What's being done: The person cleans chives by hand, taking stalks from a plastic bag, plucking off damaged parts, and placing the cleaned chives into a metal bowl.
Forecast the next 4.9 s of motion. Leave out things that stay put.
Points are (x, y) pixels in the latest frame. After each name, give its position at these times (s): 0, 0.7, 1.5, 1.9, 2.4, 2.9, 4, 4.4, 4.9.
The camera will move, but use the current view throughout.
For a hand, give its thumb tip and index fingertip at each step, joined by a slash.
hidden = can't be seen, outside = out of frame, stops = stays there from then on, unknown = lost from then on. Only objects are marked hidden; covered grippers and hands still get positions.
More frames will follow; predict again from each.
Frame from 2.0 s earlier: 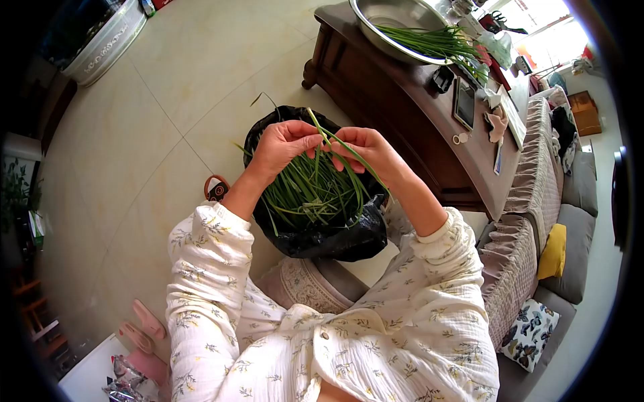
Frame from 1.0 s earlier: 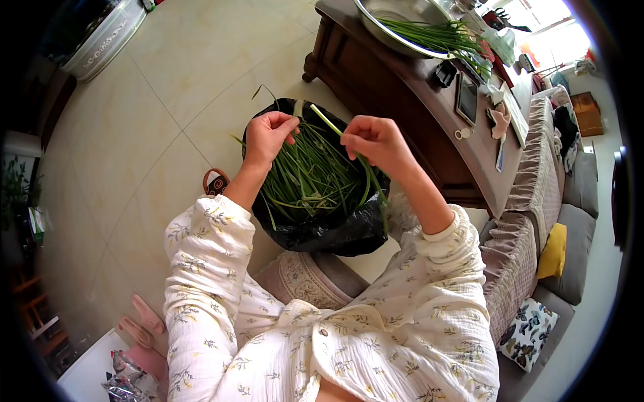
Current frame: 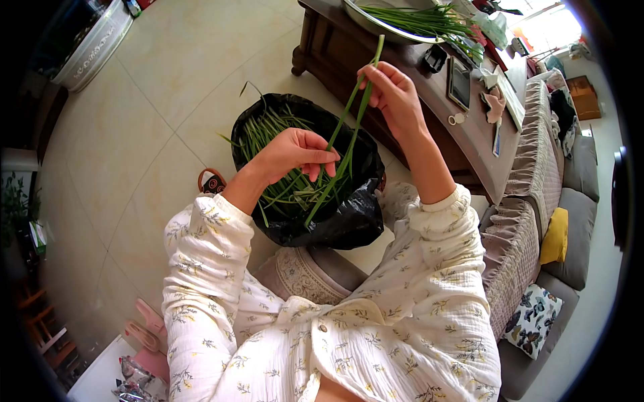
green chive stalk: (356, 123) (395, 100) (407, 87) (380, 108) (406, 91) outside hidden hidden hidden
green chive stalk: hidden hidden hidden hidden hidden hidden hidden (274, 130) (298, 120)
left hand: (334, 155)/(336, 161) (317, 135)/(323, 140) (327, 164)/(330, 164) (338, 159)/(334, 129) (330, 160)/(335, 169) (316, 191)/(316, 169) (252, 124)/(252, 123) (254, 127)/(255, 125) (257, 118)/(259, 112)
right hand: (370, 68)/(361, 75) (441, 51)/(436, 57) (470, 63)/(465, 64) (434, 60)/(426, 62) (464, 66)/(458, 69) outside (280, 124)/(283, 122) (273, 117)/(277, 114) (316, 85)/(319, 79)

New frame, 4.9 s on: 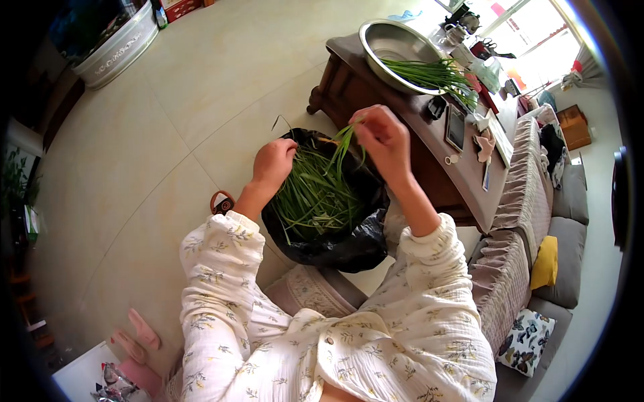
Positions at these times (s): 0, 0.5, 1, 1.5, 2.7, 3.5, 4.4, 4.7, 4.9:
green chive stalk: (340, 153) (350, 182) (343, 184) (368, 172) (341, 193) (343, 186) (346, 186) (340, 188) (334, 194)
left hand: (293, 148)/(294, 143) (328, 145)/(337, 150) (344, 174)/(345, 167) (300, 213)/(301, 208) (321, 153)/(315, 155) (348, 173)/(340, 173) (342, 171)/(343, 174) (341, 170)/(346, 177) (340, 174)/(343, 181)
right hand: (356, 128)/(359, 123) (372, 139)/(369, 141) (362, 148)/(362, 150) (394, 131)/(392, 135) (347, 175)/(351, 184) (348, 156)/(348, 161) (349, 153)/(349, 159) (353, 153)/(353, 158) (353, 154)/(354, 158)

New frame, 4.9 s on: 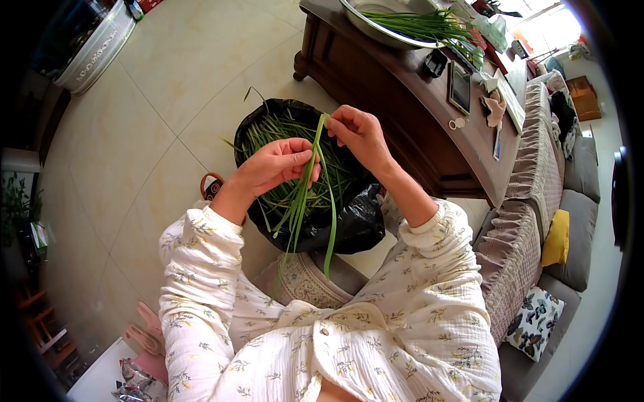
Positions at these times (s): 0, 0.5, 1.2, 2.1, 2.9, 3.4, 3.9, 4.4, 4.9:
green chive stalk: (307, 175) (302, 182) (311, 177) (319, 151) (379, 132) (388, 121) (386, 120) (396, 114) (388, 120)
left hand: (310, 151)/(316, 159) (306, 157)/(311, 165) (317, 149)/(321, 157) (314, 129)/(316, 122) (314, 159)/(319, 169) (301, 133)/(307, 136) (330, 150)/(339, 154) (316, 153)/(317, 157) (336, 155)/(347, 169)
right hand: (328, 123)/(331, 128) (328, 148)/(332, 151) (331, 113)/(332, 121) (321, 107)/(319, 114) (410, 67)/(389, 71) (439, 69)/(420, 68) (435, 68)/(416, 65) (456, 74)/(437, 68) (451, 72)/(432, 66)

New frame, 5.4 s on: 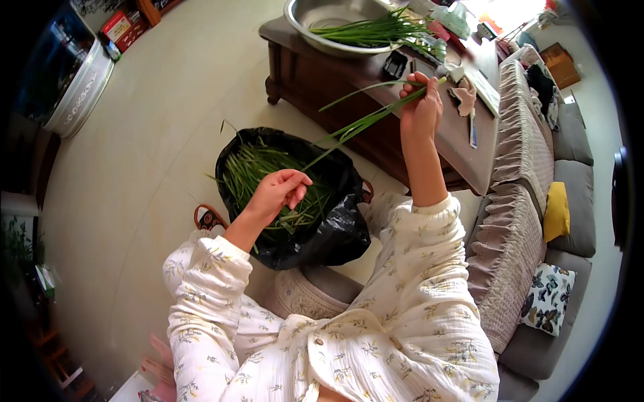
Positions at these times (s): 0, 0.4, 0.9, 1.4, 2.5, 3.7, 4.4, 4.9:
green chive stalk: (370, 120) (462, 16) (360, 34) hidden hidden hidden hidden hidden
left hand: (301, 175)/(308, 185) (294, 194)/(289, 195) (284, 186)/(280, 169) (244, 167)/(237, 167) (276, 178)/(281, 161) (225, 188)/(219, 191) (224, 171)/(216, 163) (271, 161)/(273, 151)
right hand: (436, 78)/(416, 75) outside (319, 32)/(321, 30) (304, 57)/(305, 56) (288, 108)/(286, 108) (237, 163)/(240, 158) (271, 148)/(280, 146) (277, 143)/(278, 140)

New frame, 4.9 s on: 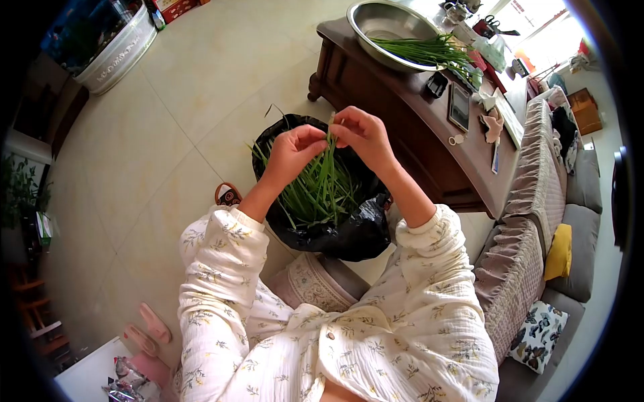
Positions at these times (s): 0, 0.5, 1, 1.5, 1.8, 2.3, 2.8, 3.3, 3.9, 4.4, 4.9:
green chive stalk: (327, 166) (276, 133) (317, 157) (336, 159) (346, 169) (352, 169) (360, 172) (352, 163) (352, 167) (358, 170) (368, 170)
left hand: (324, 145)/(326, 136) (242, 98)/(244, 94) (303, 126)/(306, 124) (324, 130)/(319, 132) (327, 137)/(323, 138) (319, 137)/(316, 141) (303, 133)/(298, 136) (326, 134)/(329, 135) (327, 140)/(329, 142) (321, 140)/(317, 143) (306, 140)/(301, 142)
right hand: (335, 128)/(335, 126) (356, 127)/(356, 124) (333, 130)/(332, 121) (334, 141)/(342, 140) (329, 151)/(342, 144) (335, 151)/(344, 146) (341, 153)/(348, 152) (340, 142)/(341, 146) (336, 143)/(338, 148) (339, 148)/(340, 154) (348, 151)/(350, 159)

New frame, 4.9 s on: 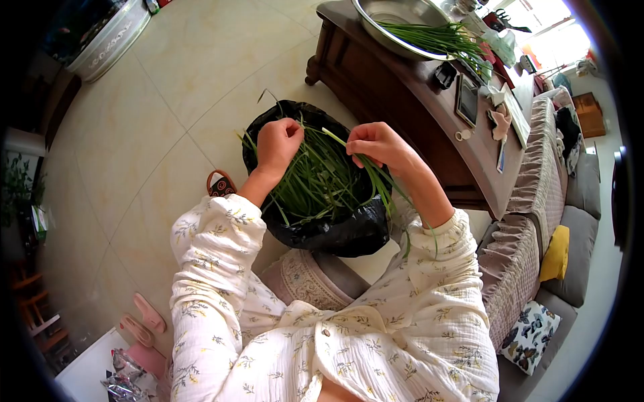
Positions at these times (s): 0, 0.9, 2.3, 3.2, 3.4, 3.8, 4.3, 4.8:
green chive stalk: (369, 167) (386, 125) (504, 18) hidden hidden hidden hidden hidden
green chive stalk: hidden hidden hidden hidden hidden hidden (283, 159) (352, 146)
left hand: (301, 129)/(296, 131) (347, 162)/(361, 181) (302, 166)/(315, 152) (331, 196)/(335, 180) (331, 198)/(337, 180) (230, 139)/(226, 138) (241, 144)/(237, 140) (285, 121)/(288, 121)
right hand: (348, 145)/(350, 153) (440, 74)/(433, 74) outside (383, 8)/(383, 4) (349, 47)/(348, 44) (261, 145)/(264, 144) (270, 145)/(275, 142) (340, 115)/(344, 114)

